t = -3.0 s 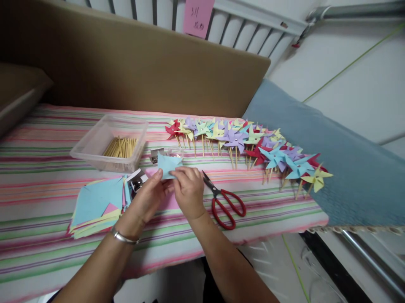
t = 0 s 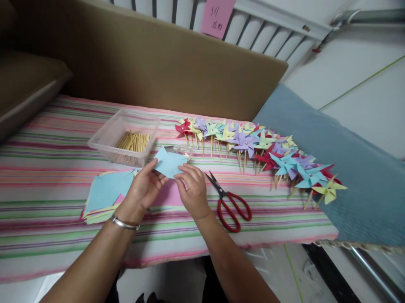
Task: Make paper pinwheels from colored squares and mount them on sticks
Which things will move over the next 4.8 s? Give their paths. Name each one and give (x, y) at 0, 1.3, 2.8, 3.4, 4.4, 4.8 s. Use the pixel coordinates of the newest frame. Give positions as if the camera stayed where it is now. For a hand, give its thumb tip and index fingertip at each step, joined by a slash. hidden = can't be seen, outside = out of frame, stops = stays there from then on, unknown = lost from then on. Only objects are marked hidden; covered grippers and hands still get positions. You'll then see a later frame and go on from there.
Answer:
light blue pinwheel paper: (170, 164) (172, 169) (175, 171) (172, 173) (174, 176) (164, 167)
left hand: (160, 161)/(164, 157) (174, 170)/(170, 170) (183, 178)/(180, 173) (179, 176)/(177, 172) (178, 176)/(176, 172) (165, 168)/(162, 164)
right hand: (179, 178)/(173, 178) (172, 180)/(174, 183) (181, 174)/(181, 178) (180, 174)/(180, 178) (180, 175)/(185, 160) (183, 181)/(177, 164)

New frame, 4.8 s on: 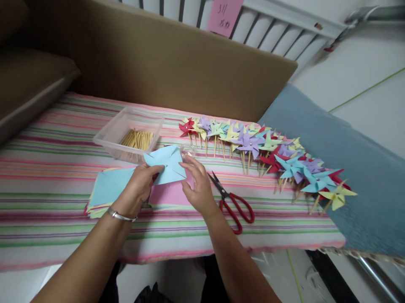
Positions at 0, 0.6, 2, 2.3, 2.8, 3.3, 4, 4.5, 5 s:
light blue pinwheel paper: (167, 165) (167, 169) (174, 173) (174, 173) (174, 174) (173, 174) (183, 189) (183, 190) (188, 175)
left hand: (168, 166)/(165, 162) (170, 172)/(169, 168) (177, 177)/(176, 174) (179, 178)/(178, 173) (180, 177)/(179, 173) (180, 178)/(178, 174) (180, 192)/(182, 194) (181, 194)/(181, 194) (177, 169)/(172, 161)
right hand: (185, 180)/(180, 163) (177, 180)/(174, 179) (179, 178)/(179, 179) (180, 177)/(180, 179) (180, 177)/(180, 179) (180, 176)/(181, 178) (184, 188)/(183, 184) (183, 192)/(185, 191) (190, 173)/(190, 174)

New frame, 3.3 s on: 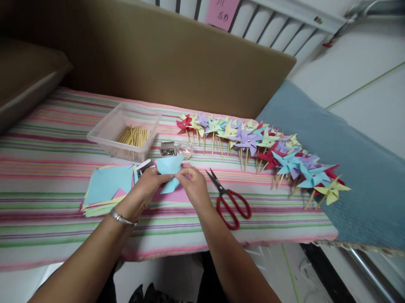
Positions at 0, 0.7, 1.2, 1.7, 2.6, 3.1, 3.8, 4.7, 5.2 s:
light blue pinwheel paper: (170, 172) (181, 187) (181, 188) (186, 172) (183, 175) (181, 175) (180, 176) stops
left hand: (177, 175)/(175, 172) (178, 189)/(180, 191) (179, 191)/(178, 191) (175, 167)/(170, 159) (180, 174)/(177, 176) (178, 173)/(175, 175) (176, 175)/(173, 177) (181, 171)/(181, 169) (180, 172)/(178, 171)
right hand: (178, 173)/(179, 175) (182, 185)/(181, 181) (180, 189)/(183, 188) (187, 170)/(188, 171) (182, 172)/(184, 174) (180, 174)/(181, 173) (179, 177)/(179, 174) (181, 171)/(182, 172) (180, 172)/(180, 172)

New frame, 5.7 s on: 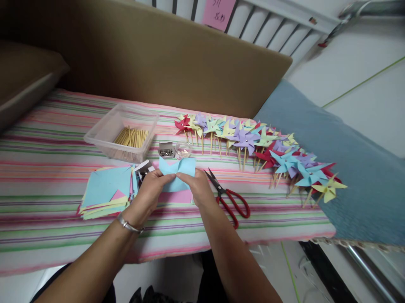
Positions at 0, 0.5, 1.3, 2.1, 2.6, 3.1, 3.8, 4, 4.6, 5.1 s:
light blue pinwheel paper: (177, 173) (166, 169) (160, 166) (161, 166) (160, 166) (161, 166) (162, 166) (162, 167) (166, 169) (172, 173)
left hand: (178, 174)/(177, 171) (167, 168)/(160, 170) (163, 165)/(156, 166) (162, 166)/(157, 167) (161, 166)/(155, 168) (162, 166)/(155, 168) (164, 167)/(159, 167) (164, 167)/(160, 166) (167, 169)/(162, 170) (173, 175)/(172, 174)
right hand: (178, 173)/(178, 172) (182, 171)/(182, 164) (173, 182)/(167, 178) (176, 178)/(169, 174) (178, 181)/(168, 176) (173, 180)/(169, 176) (175, 177)/(170, 171) (174, 179)/(169, 176) (170, 182)/(172, 182) (174, 176)/(177, 180)

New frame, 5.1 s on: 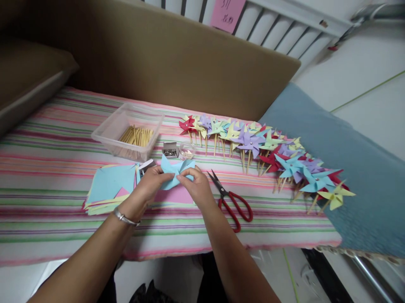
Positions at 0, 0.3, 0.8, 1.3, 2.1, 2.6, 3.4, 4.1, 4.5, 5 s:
light blue pinwheel paper: (176, 173) (177, 174) (177, 174) (176, 175) (180, 187) (180, 188) (179, 174) (177, 174) (169, 168) (168, 169)
left hand: (177, 175)/(176, 174) (178, 175)/(177, 174) (180, 175)/(176, 177) (178, 177)/(176, 177) (178, 190)/(177, 191) (176, 189)/(176, 189) (179, 176)/(171, 160) (181, 174)/(177, 173) (171, 168)/(166, 168) (169, 168)/(163, 169)
right hand: (178, 176)/(181, 180) (178, 177)/(181, 182) (178, 177)/(182, 182) (179, 177)/(182, 181) (183, 186)/(181, 186) (181, 187)/(184, 192) (183, 176)/(185, 182) (180, 174)/(180, 177) (180, 174)/(181, 166) (182, 175)/(176, 168)

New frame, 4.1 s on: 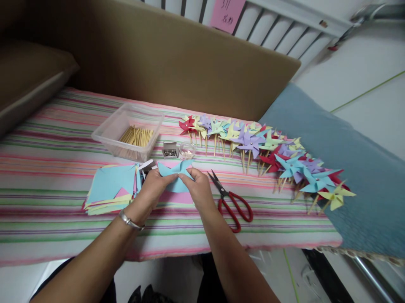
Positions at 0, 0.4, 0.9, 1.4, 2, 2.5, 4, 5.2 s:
light blue pinwheel paper: (177, 174) (169, 168) (168, 169) (168, 169) (168, 170) (167, 170) (174, 176) (173, 174)
left hand: (181, 174)/(177, 173) (171, 168)/(166, 169) (169, 168)/(163, 169) (169, 169)/(161, 171) (169, 171)/(162, 172) (168, 170)/(163, 171) (177, 177)/(171, 179) (177, 172)/(172, 173)
right hand: (180, 174)/(180, 177) (180, 174)/(181, 166) (182, 176)/(176, 168) (179, 180)/(169, 175) (178, 182)/(169, 178) (172, 185)/(167, 183) (179, 177)/(178, 178) (181, 175)/(181, 174)

